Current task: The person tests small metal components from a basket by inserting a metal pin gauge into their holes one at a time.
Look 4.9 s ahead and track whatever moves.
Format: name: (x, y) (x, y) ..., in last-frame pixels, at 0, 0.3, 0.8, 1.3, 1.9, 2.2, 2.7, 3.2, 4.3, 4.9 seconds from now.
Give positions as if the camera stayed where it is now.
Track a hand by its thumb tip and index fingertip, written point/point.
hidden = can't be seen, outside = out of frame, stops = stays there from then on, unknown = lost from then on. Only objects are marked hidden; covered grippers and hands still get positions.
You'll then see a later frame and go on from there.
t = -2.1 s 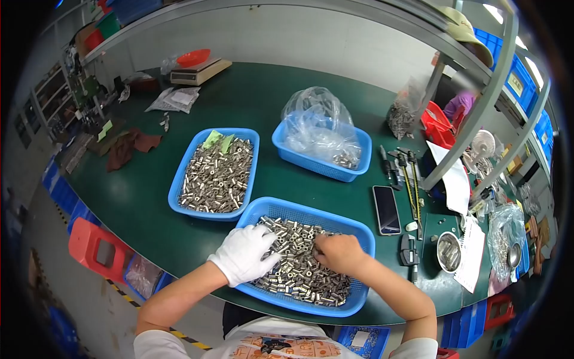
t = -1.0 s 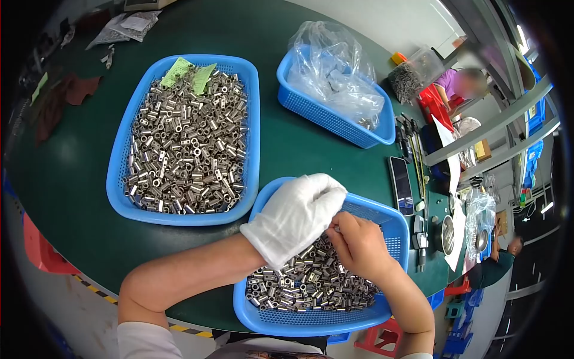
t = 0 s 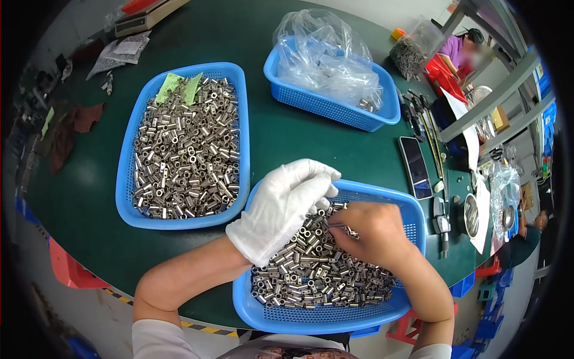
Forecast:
metal pin gauge: (338, 225) (339, 230) (366, 221) (377, 212) (361, 223) (364, 213) (368, 198) (373, 220) hidden (363, 195)
small metal sleeve: hidden hidden (332, 217) (351, 207) (344, 218) (330, 190) hidden hidden hidden hidden
left hand: (325, 179)/(337, 183) (332, 185)/(340, 185) (340, 198)/(343, 198) (348, 202)/(346, 200) (347, 220)/(343, 215) (323, 182)/(329, 183) (344, 203)/(348, 211) (344, 196)/(343, 210) (320, 178)/(333, 191) (346, 203)/(342, 212)
right hand: (340, 229)/(338, 221) (342, 233)/(336, 225) (357, 226)/(353, 207) (372, 216)/(376, 205) (356, 231)/(358, 212) (352, 229)/(353, 225) (355, 226)/(364, 216) (369, 222)/(373, 206) (347, 229)/(341, 228) (353, 221)/(362, 212)

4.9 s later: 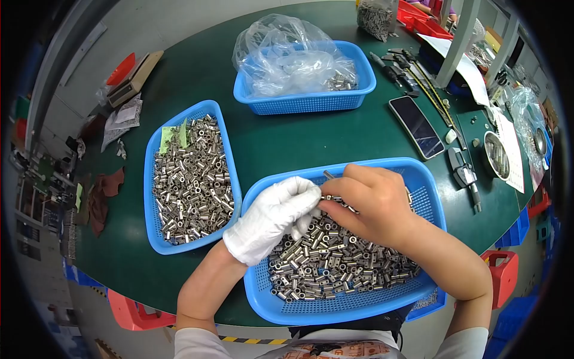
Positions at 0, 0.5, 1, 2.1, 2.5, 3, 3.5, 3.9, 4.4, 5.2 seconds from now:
metal pin gauge: (329, 176) (342, 197) hidden (344, 199) (346, 192) (339, 185) (333, 179) (343, 201) (341, 204) hidden
handful of small metal sleeves: hidden hidden (290, 194) hidden hidden (297, 209) hidden hidden hidden (293, 210)
small metal sleeve: (322, 197) (319, 194) (300, 179) hidden hidden hidden hidden hidden hidden hidden
left hand: (314, 189)/(319, 198) (309, 185)/(317, 196) (289, 175)/(303, 179) (313, 190)/(321, 198) (309, 190)/(314, 196) (298, 183)/(308, 186) (323, 197)/(322, 209) (308, 185)/(316, 196) (316, 198)/(318, 207) (299, 182)/(308, 188)
right hand: (329, 203)/(331, 193) (338, 200)/(334, 184) (338, 218)/(337, 215) (342, 202)/(335, 188) (345, 194)/(337, 185) (343, 216)/(348, 211) (338, 209)/(342, 202) (343, 205)/(337, 191) (339, 210)/(334, 193) (331, 215)/(333, 208)

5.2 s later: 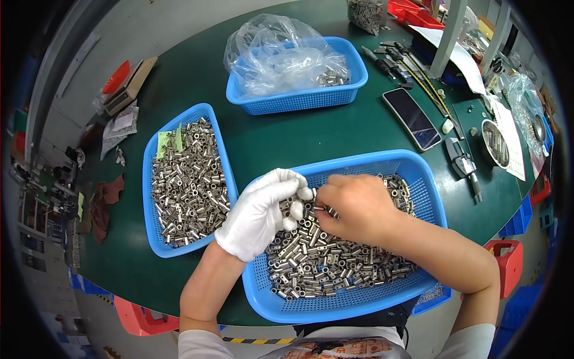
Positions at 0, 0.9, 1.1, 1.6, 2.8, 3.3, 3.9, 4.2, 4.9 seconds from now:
metal pin gauge: hidden (331, 196) (327, 201) (329, 190) (337, 193) (330, 187) hidden hidden (328, 173)
handful of small metal sleeves: (287, 207) hidden hidden (285, 207) hidden (286, 203) (289, 208) (290, 209) (298, 226)
small metal sleeve: hidden (310, 193) (314, 198) (294, 189) hidden hidden hidden hidden hidden
left hand: (291, 179)/(301, 185) (304, 187)/(309, 196) (307, 190)/(311, 199) (282, 179)/(295, 181) (309, 191)/(314, 197) (281, 178)/(295, 184) (291, 184)/(299, 184) (294, 184)/(301, 185) (314, 198)/(320, 206)
right hand: (326, 211)/(329, 204) (331, 203)/(324, 182) (325, 208)/(317, 184) (346, 207)/(344, 203) (335, 197)/(328, 181) (347, 208)/(341, 206) (337, 209)/(340, 202) (341, 205)/(342, 203) (324, 209)/(339, 199)

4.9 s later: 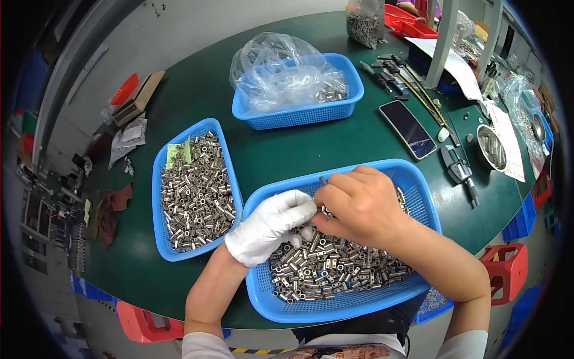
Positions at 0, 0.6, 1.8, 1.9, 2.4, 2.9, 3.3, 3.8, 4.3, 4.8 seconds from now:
metal pin gauge: (323, 181) (330, 204) hidden hidden (318, 184) (328, 201) (325, 206) (319, 193) (313, 179) (326, 204)
handful of small metal sleeves: (297, 230) (287, 214) (282, 210) (284, 211) (292, 231) (287, 224) (288, 228) (287, 212) (291, 225) (287, 225)
left hand: (311, 204)/(317, 212) (294, 185)/(300, 195) (277, 187)/(291, 189) (279, 190)/(295, 192) (307, 201)/(313, 214) (296, 191)/(306, 205) (298, 195)/(306, 208) (286, 189)/(298, 189) (299, 193)/(309, 201) (298, 193)/(305, 203)
right hand: (320, 214)/(333, 204) (325, 205)/(321, 195) (330, 229)/(335, 223) (326, 233)/(332, 227) (317, 216)/(325, 207) (328, 202)/(322, 189) (318, 208)/(315, 193) (335, 231)/(335, 226) (325, 206)/(318, 195) (328, 210)/(317, 192)

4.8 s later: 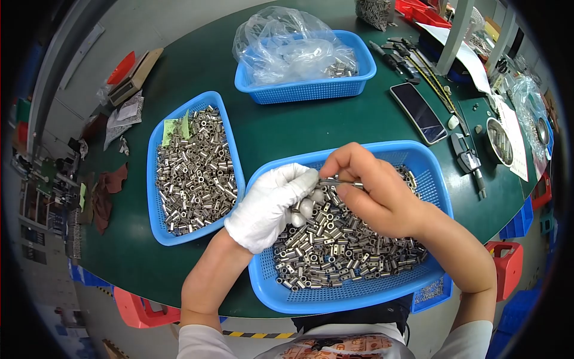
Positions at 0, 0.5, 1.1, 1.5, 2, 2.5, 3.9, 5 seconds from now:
metal pin gauge: (343, 183) (337, 174) (331, 163) (349, 182) (336, 194) hidden (336, 192) (332, 152)
handful of small metal sleeves: (297, 206) (290, 192) (303, 211) (297, 206) (298, 213) (286, 189) (298, 215) (302, 203)
small metal sleeve: (319, 181) (302, 164) hidden hidden hidden hidden hidden hidden
small metal sleeve: hidden hidden (326, 191) (322, 181) (309, 176) (297, 171) hidden hidden
left hand: (311, 170)/(318, 182) (291, 160)/(304, 167) (317, 176)/(326, 186) (311, 171)/(319, 180) (316, 181)/(319, 189) (287, 164)/(296, 162) (318, 181)/(325, 188) (310, 172)/(319, 178)
right hand: (345, 190)/(333, 169) (353, 196)/(349, 194) (330, 199)/(338, 188) (348, 185)/(341, 172) (329, 202)/(327, 184) (335, 197)/(335, 196) (331, 199)/(328, 182) (337, 182)/(333, 170)

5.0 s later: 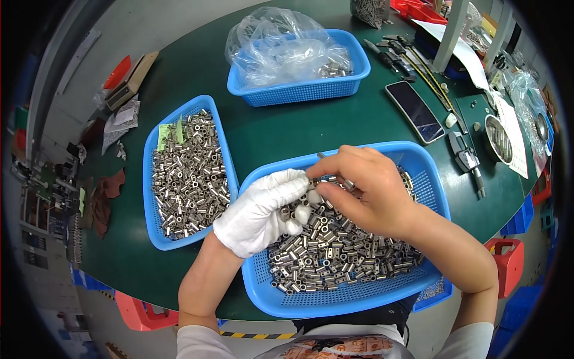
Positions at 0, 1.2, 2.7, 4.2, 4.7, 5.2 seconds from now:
metal pin gauge: (321, 156) hidden (332, 192) hidden (323, 160) (336, 184)
handful of small metal sleeves: (292, 209) (281, 197) (284, 215) (284, 197) (292, 213) (294, 215)
left hand: (299, 177)/(309, 183) (280, 171)/(298, 165) (304, 184)/(310, 189) (285, 180)/(296, 172) (298, 182)/(314, 181) (306, 186)/(316, 188)
right hand: (327, 187)/(322, 175) (349, 200)/(350, 199) (336, 198)/(325, 178) (352, 214)/(352, 208) (317, 193)/(319, 176) (332, 181)/(325, 165)

